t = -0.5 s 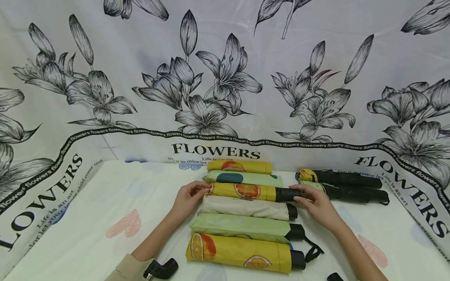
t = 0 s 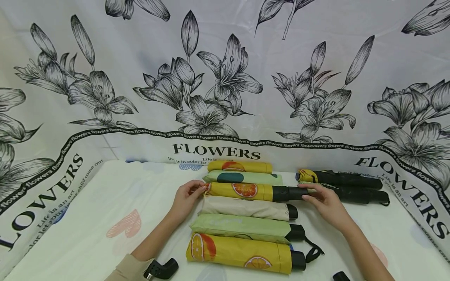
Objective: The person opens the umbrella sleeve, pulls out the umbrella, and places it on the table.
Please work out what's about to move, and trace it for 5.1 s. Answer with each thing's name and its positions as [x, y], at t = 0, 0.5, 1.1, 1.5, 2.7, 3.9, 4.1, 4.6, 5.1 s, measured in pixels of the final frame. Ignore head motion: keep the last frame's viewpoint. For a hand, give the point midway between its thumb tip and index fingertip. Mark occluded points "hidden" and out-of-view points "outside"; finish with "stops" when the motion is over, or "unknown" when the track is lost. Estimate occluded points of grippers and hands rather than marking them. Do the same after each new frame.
black folded umbrella with yellow tip: [289, 194] [290, 195] [290, 196] [298, 196] [312, 198] [326, 204] stops
right hand: [296, 192] [297, 194] [297, 198] [310, 197] [342, 199] [359, 207] [360, 201] [320, 196] [309, 202]

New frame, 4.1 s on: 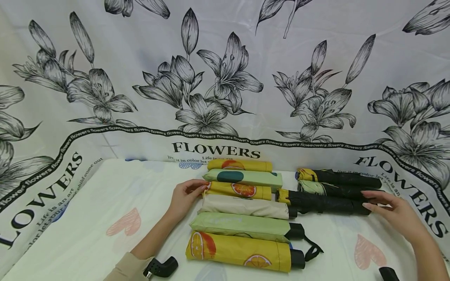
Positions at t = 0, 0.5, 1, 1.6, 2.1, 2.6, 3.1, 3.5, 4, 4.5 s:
black folded umbrella with yellow tip: [326, 203] [325, 203] [326, 203] [325, 202] [327, 203] [333, 203] [342, 204] [348, 205] stops
right hand: [359, 200] [319, 195] [308, 201] [306, 203] [308, 203] [316, 204] [327, 206] [334, 207] stops

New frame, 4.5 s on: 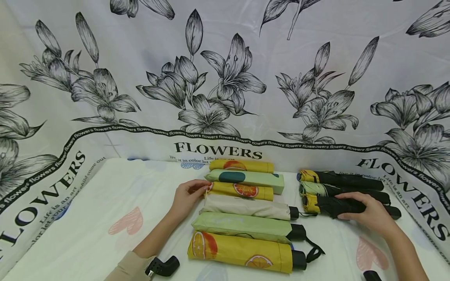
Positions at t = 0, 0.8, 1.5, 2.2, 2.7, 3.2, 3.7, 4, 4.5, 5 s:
black folded umbrella with pale green tip: [294, 212] [294, 212] [294, 212] [294, 211] [294, 211] [294, 211] [295, 211] [297, 212] [300, 211] [304, 211]
left hand: [204, 187] [199, 187] [204, 199] [203, 202] [203, 204] [202, 204] [200, 203] [200, 201] [199, 198] [198, 197]
right hand: [335, 208] [320, 195] [296, 204] [285, 213] [285, 214] [285, 214] [287, 214] [291, 214] [300, 213] [307, 213]

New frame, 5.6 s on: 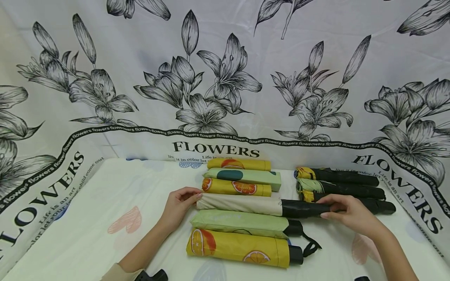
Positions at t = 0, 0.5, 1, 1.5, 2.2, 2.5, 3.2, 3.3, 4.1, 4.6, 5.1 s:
black folded umbrella with pale green tip: [306, 209] [310, 211] [316, 213] [319, 214] [320, 215] [320, 215] [320, 214] [320, 214] [324, 213] [329, 213] [336, 212]
right hand: [316, 211] [323, 213] [335, 214] [342, 218] [344, 216] [326, 206] [296, 216] [296, 216] [300, 216] [309, 214] [322, 214]

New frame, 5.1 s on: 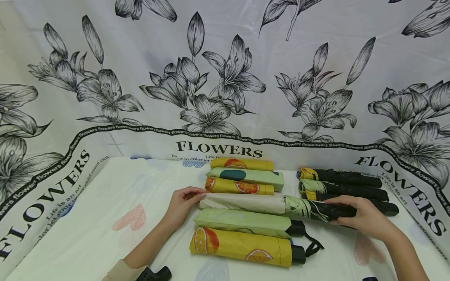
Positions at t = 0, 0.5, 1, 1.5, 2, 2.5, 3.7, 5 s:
black folded umbrella with pale green tip: [339, 212] [346, 214] [356, 217] [358, 218] stops
left hand: [200, 195] [200, 195] [200, 195] [200, 195] [200, 195] [200, 195] [199, 192] [199, 215]
right hand: [324, 214] [338, 215] [348, 218] [350, 220] [349, 222] [353, 221] [343, 206] [299, 219]

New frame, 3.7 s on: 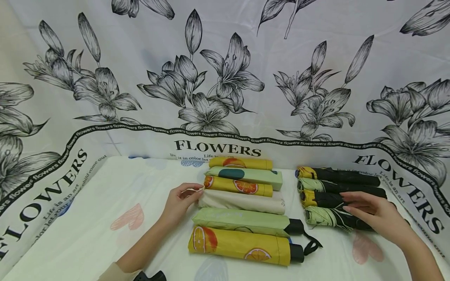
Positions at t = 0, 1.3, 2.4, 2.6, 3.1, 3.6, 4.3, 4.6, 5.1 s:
black folded umbrella with wrist strap: [295, 226] [295, 226] [295, 229] [296, 231] [303, 233] [307, 233] [314, 233] stops
left hand: [197, 191] [197, 214] stops
right hand: [341, 204] [297, 218] [288, 232] [290, 234] [302, 236] [309, 237] [325, 237] stops

